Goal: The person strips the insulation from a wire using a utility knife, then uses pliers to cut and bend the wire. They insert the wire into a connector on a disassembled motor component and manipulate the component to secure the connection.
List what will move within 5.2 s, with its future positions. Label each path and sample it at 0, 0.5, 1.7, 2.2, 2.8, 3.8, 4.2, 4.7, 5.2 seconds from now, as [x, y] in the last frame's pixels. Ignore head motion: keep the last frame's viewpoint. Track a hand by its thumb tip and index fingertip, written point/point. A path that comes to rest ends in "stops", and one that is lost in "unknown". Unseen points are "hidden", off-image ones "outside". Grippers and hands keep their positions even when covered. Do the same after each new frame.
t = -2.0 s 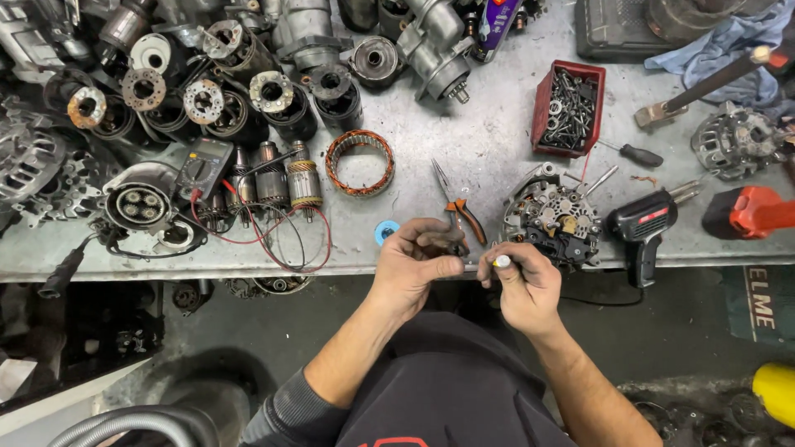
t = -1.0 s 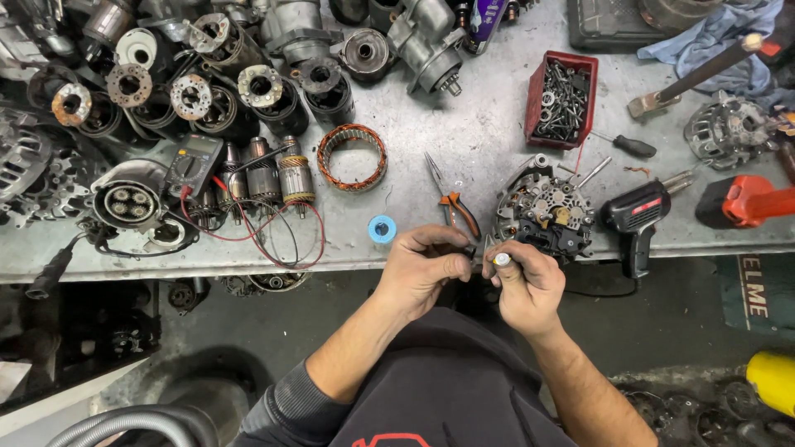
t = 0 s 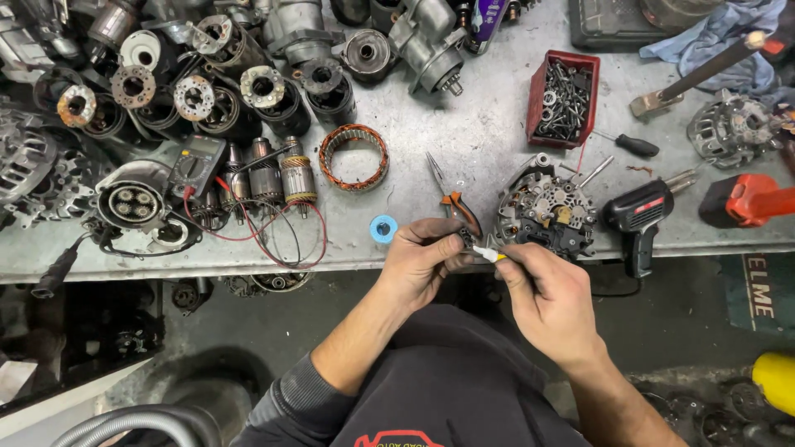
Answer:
small yellow glue tube with white nozzle: [496, 257] [495, 249] [495, 246] [495, 247] [495, 245] [497, 253] [496, 256] [503, 253] [521, 258]
right hand: [503, 261]/[502, 251] [499, 255]/[506, 244] [501, 252]/[507, 243] [499, 255]/[504, 246] [500, 253]/[504, 245] [501, 261]/[505, 254] [500, 264]/[504, 256] [507, 258]/[512, 256] [533, 257]/[521, 245]

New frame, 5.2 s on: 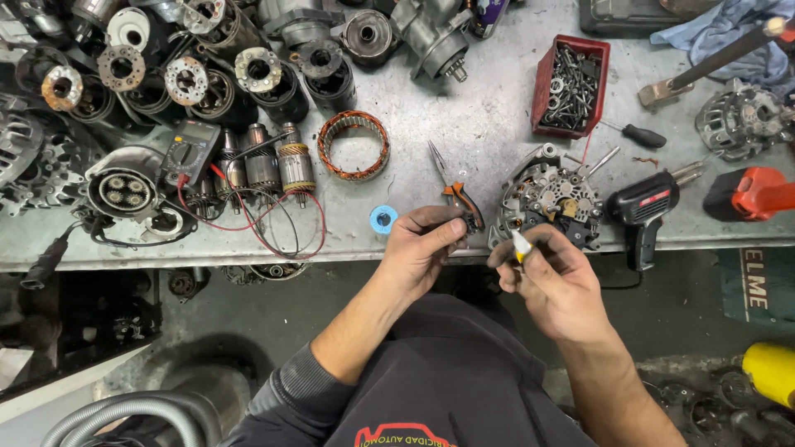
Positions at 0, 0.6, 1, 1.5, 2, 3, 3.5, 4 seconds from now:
small yellow glue tube with white nozzle: [522, 252] [512, 239] [506, 245] [507, 244] [504, 249] [502, 250] [503, 244] [502, 243]
left hand: [458, 226]/[461, 214] [459, 229]/[459, 207] [463, 231]/[464, 210] [464, 232]/[465, 210] [463, 231]/[462, 209] [467, 233]/[465, 216] [470, 237]/[467, 226] [471, 239]/[468, 228]
right hand: [534, 252]/[522, 239] [511, 247]/[509, 249] [510, 250]/[514, 273] [511, 249]/[511, 268] [509, 252]/[513, 275] [506, 253]/[509, 272] [505, 249]/[508, 268] [505, 246]/[507, 265]

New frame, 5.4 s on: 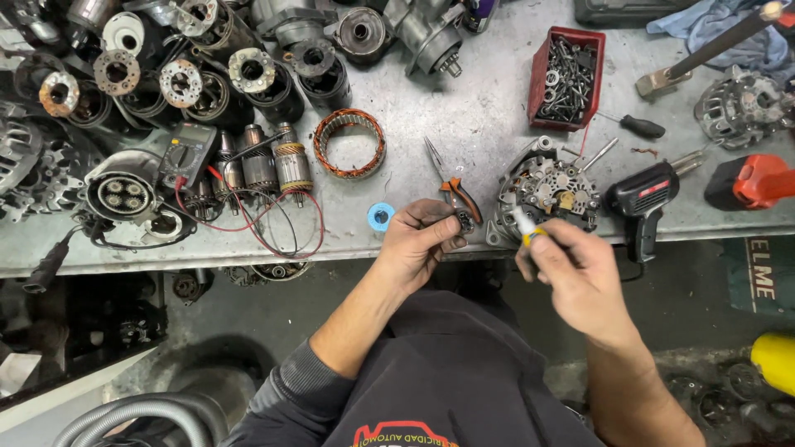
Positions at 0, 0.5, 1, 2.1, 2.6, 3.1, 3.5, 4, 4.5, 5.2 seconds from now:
small yellow glue tube with white nozzle: [529, 231] [500, 240] [499, 243] [492, 241] [496, 237] [501, 237] [551, 219] [622, 150] [626, 145] [631, 138]
small black plastic connector piece: [463, 221] [470, 223] [471, 223] [472, 227] [475, 230] [475, 229] [463, 224] [466, 225] [533, 248] [552, 230]
left hand: [452, 222]/[450, 210] [457, 226]/[458, 212] [458, 226]/[458, 212] [461, 231]/[460, 216] [462, 233]/[463, 218] [461, 231]/[461, 217] [453, 226]/[453, 213] [459, 230]/[455, 219] [531, 256]/[523, 247] [553, 241]/[546, 237]
right hand: [537, 239]/[527, 253] [503, 245]/[505, 266] [503, 246]/[507, 266] [496, 244]/[502, 264] [501, 240]/[503, 261] [504, 241]/[505, 260] [559, 227]/[544, 236] [626, 155]/[632, 151] [595, 124]/[603, 107] [607, 208]/[605, 168]

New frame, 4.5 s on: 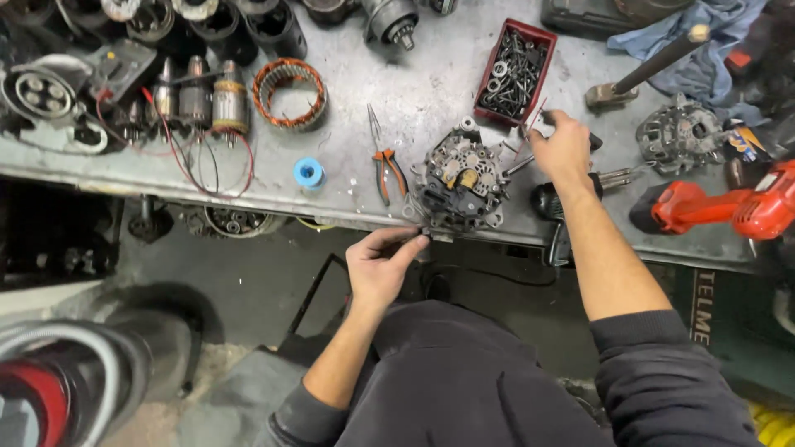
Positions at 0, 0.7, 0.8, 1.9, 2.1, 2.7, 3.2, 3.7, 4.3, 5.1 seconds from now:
small black plastic connector piece: [425, 232] [447, 218] [448, 217] [456, 215] [460, 217] [464, 219] [458, 218] [457, 217] [458, 216] hidden
left hand: [421, 239]/[416, 229] [446, 229]/[439, 224] [447, 229]/[440, 224] [454, 221]/[445, 218] [458, 221]/[450, 217] [460, 224]/[454, 216] [456, 224]/[449, 216] [456, 223]/[447, 214] [459, 225]/[455, 221] [442, 223]/[430, 214]
right hand: [533, 129]/[545, 115] [512, 210]/[519, 170] [510, 212]/[517, 170] [506, 215]/[515, 169] [508, 213]/[515, 169] [508, 214]/[515, 171] stops

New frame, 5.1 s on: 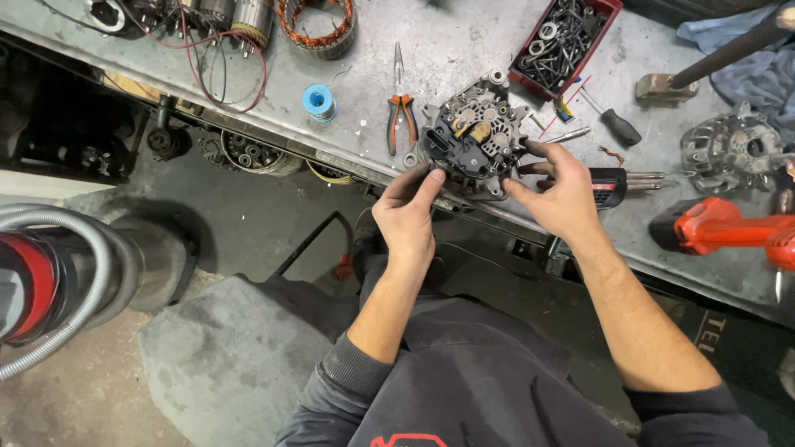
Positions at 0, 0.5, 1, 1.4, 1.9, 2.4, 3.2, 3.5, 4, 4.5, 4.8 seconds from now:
left hand: [438, 176]/[428, 165] [437, 173]/[438, 170] [440, 167]/[441, 165] [445, 163]/[445, 158] [442, 158]/[444, 161] [449, 167]/[444, 179] [465, 188]/[455, 134] [463, 180]/[448, 132] [464, 190]/[449, 136] [466, 189]/[448, 137] [465, 196]/[448, 137]
right hand: [506, 187]/[528, 144] [504, 185]/[529, 141] [504, 185]/[530, 141] [505, 182]/[529, 144] [503, 183]/[527, 147] [520, 162]/[532, 142] [473, 189]/[494, 124] [474, 187]/[486, 124] stops

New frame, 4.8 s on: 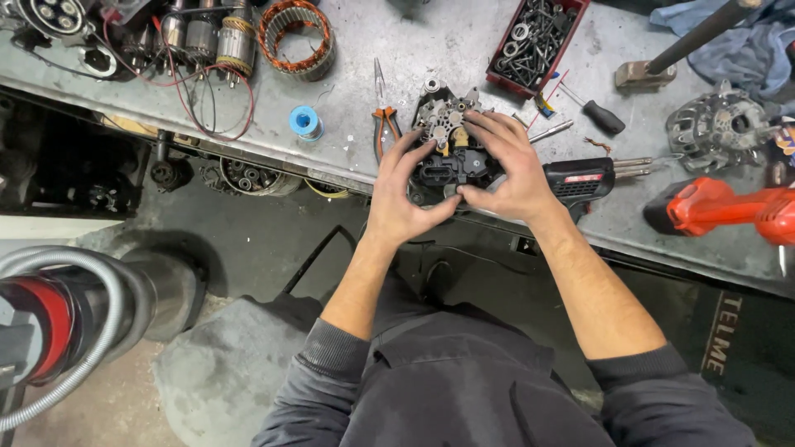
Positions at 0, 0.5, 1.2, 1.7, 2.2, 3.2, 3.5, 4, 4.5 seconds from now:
alternator with black regulator: [450, 143] [451, 148] [445, 135] [453, 85] [439, 82] [424, 106] [424, 100] stops
left hand: [453, 200]/[431, 143] [448, 207]/[409, 124] [433, 162]/[424, 96] [449, 105]/[435, 29] [432, 84]/[438, 23] [430, 102]/[465, 54] [429, 95]/[454, 45] [428, 95]/[440, 61] [425, 98]/[434, 64]
right hand: [464, 193]/[466, 124] [455, 206]/[497, 106] [451, 163]/[481, 114] [488, 91]/[480, 74] [489, 71]/[465, 81] [486, 103]/[442, 117] [474, 114]/[446, 120] [463, 113]/[487, 61] [453, 121]/[463, 75]

